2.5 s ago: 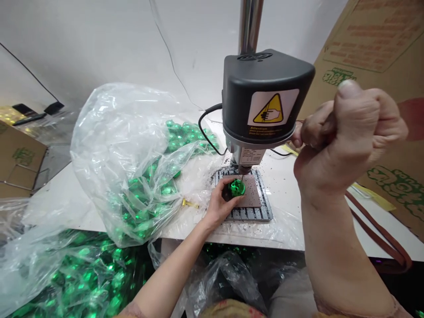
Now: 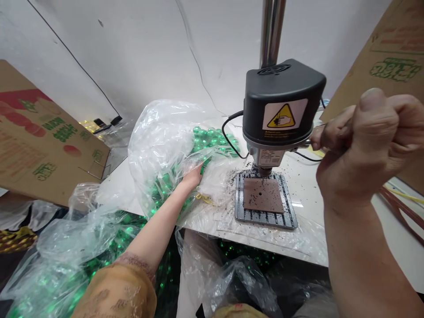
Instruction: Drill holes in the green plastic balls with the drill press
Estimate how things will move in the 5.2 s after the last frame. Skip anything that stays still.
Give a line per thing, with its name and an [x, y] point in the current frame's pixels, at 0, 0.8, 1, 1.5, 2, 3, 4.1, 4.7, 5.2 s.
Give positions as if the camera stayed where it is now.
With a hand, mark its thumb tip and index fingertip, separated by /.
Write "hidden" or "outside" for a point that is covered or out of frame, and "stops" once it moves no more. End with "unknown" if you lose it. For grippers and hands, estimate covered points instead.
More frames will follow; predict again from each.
drill press feed lever: [309, 143] [315, 139] [317, 139] [317, 139] [314, 140] [309, 146] [311, 141] stops
shiny green plastic ball: hidden [249, 181] [252, 181] [259, 187] [261, 188] [262, 188] [258, 196] hidden hidden
right hand: [366, 97]/[359, 136] [365, 92]/[358, 139] [377, 86]/[357, 138] [372, 90]/[358, 139] [362, 107]/[357, 154] [338, 148]/[347, 179] [360, 86]/[359, 136] [364, 93]/[362, 132] [364, 95]/[356, 134]

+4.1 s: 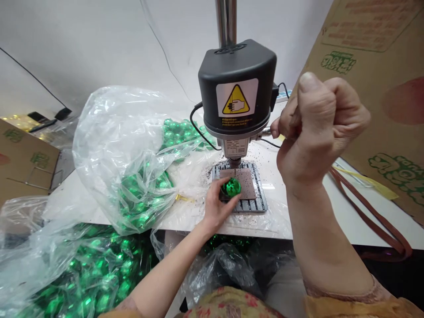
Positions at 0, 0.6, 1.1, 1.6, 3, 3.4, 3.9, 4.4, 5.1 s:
left hand: [241, 196]/[232, 181] [233, 258]/[232, 244] [176, 171]/[180, 166] [188, 158]/[187, 152] [238, 182]/[229, 169] [243, 186]/[234, 171] [243, 186]/[234, 171] [243, 186]/[235, 171] [241, 185]/[231, 173]
right hand: [305, 71]/[307, 126] [310, 80]/[309, 121] [309, 82]/[305, 124] [310, 83]/[304, 123] [312, 82]/[310, 131] [307, 87]/[310, 136] [296, 127]/[304, 163] [287, 147]/[296, 173] [302, 85]/[304, 135]

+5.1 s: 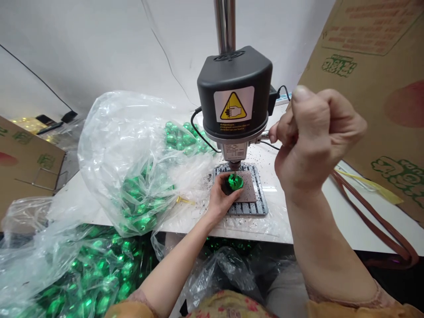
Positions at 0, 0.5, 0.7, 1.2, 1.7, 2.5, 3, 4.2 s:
shiny green plastic ball: [235, 183] [231, 249] hidden hidden hidden hidden hidden hidden
shiny green plastic ball: hidden hidden hidden hidden hidden [224, 178] [231, 181] [237, 182]
left hand: [242, 188]/[232, 175] [236, 259]/[235, 240] [234, 272]/[235, 260] [176, 167]/[179, 163] [188, 161]/[188, 163] [226, 171]/[222, 169] [237, 181]/[230, 173] [241, 186]/[235, 173]
right hand: [298, 93]/[301, 141] [308, 86]/[300, 129] [309, 87]/[303, 131] [305, 92]/[300, 132] [304, 93]/[297, 133] [308, 91]/[300, 137] [313, 89]/[300, 135] [303, 86]/[306, 137]

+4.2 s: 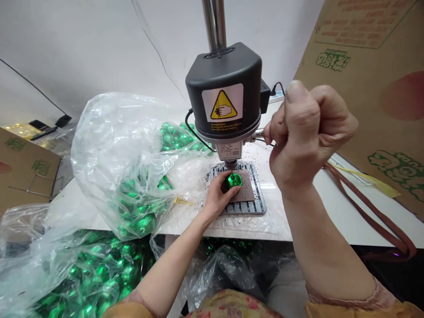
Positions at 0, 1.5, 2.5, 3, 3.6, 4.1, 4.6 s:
shiny green plastic ball: hidden hidden hidden hidden hidden [202, 185] [219, 187]
left hand: [239, 185]/[233, 172] [240, 185]/[233, 173] [243, 272]/[249, 256] unknown
right hand: [293, 82]/[299, 135] [279, 154]/[290, 179] [292, 65]/[294, 115] [294, 65]/[296, 116] [291, 67]/[298, 115] [297, 70]/[294, 120] [298, 71]/[299, 122]

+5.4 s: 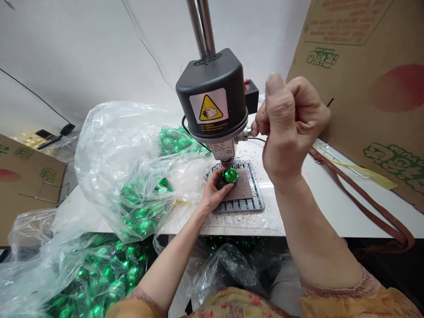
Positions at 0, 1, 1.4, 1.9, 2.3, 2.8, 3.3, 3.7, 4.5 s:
shiny green plastic ball: [230, 177] [232, 180] [233, 180] [233, 180] [233, 181] [233, 180] [229, 190] [236, 251] hidden
left hand: [235, 183]/[226, 169] [237, 185]/[229, 174] [238, 186]/[229, 174] [238, 186]/[228, 173] [238, 186]/[229, 174] [238, 185]/[229, 174] [237, 198]/[229, 189] [244, 264]/[245, 251] unknown
right hand: [271, 75]/[282, 123] [268, 80]/[281, 126] [269, 116]/[281, 154] [269, 134]/[282, 165] [265, 146]/[281, 170] [264, 154]/[276, 175] [264, 80]/[276, 124] [273, 82]/[275, 127] [275, 87]/[273, 129]

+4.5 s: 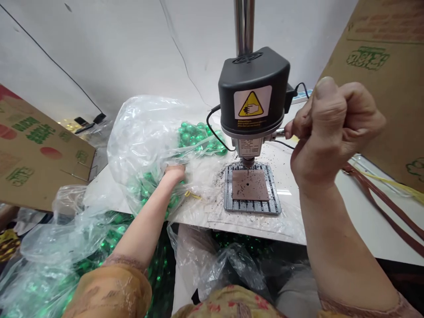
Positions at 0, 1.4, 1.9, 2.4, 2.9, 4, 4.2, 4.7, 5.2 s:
shiny green plastic ball: hidden [245, 178] [249, 181] [250, 180] [250, 180] [243, 188] [260, 244] hidden hidden
right hand: [326, 84]/[314, 128] [329, 80]/[322, 125] [319, 97]/[318, 141] [312, 128]/[317, 161] [302, 140]/[312, 172] [307, 58]/[322, 105] [312, 58]/[326, 103] [319, 59]/[319, 104] [317, 50]/[320, 104]

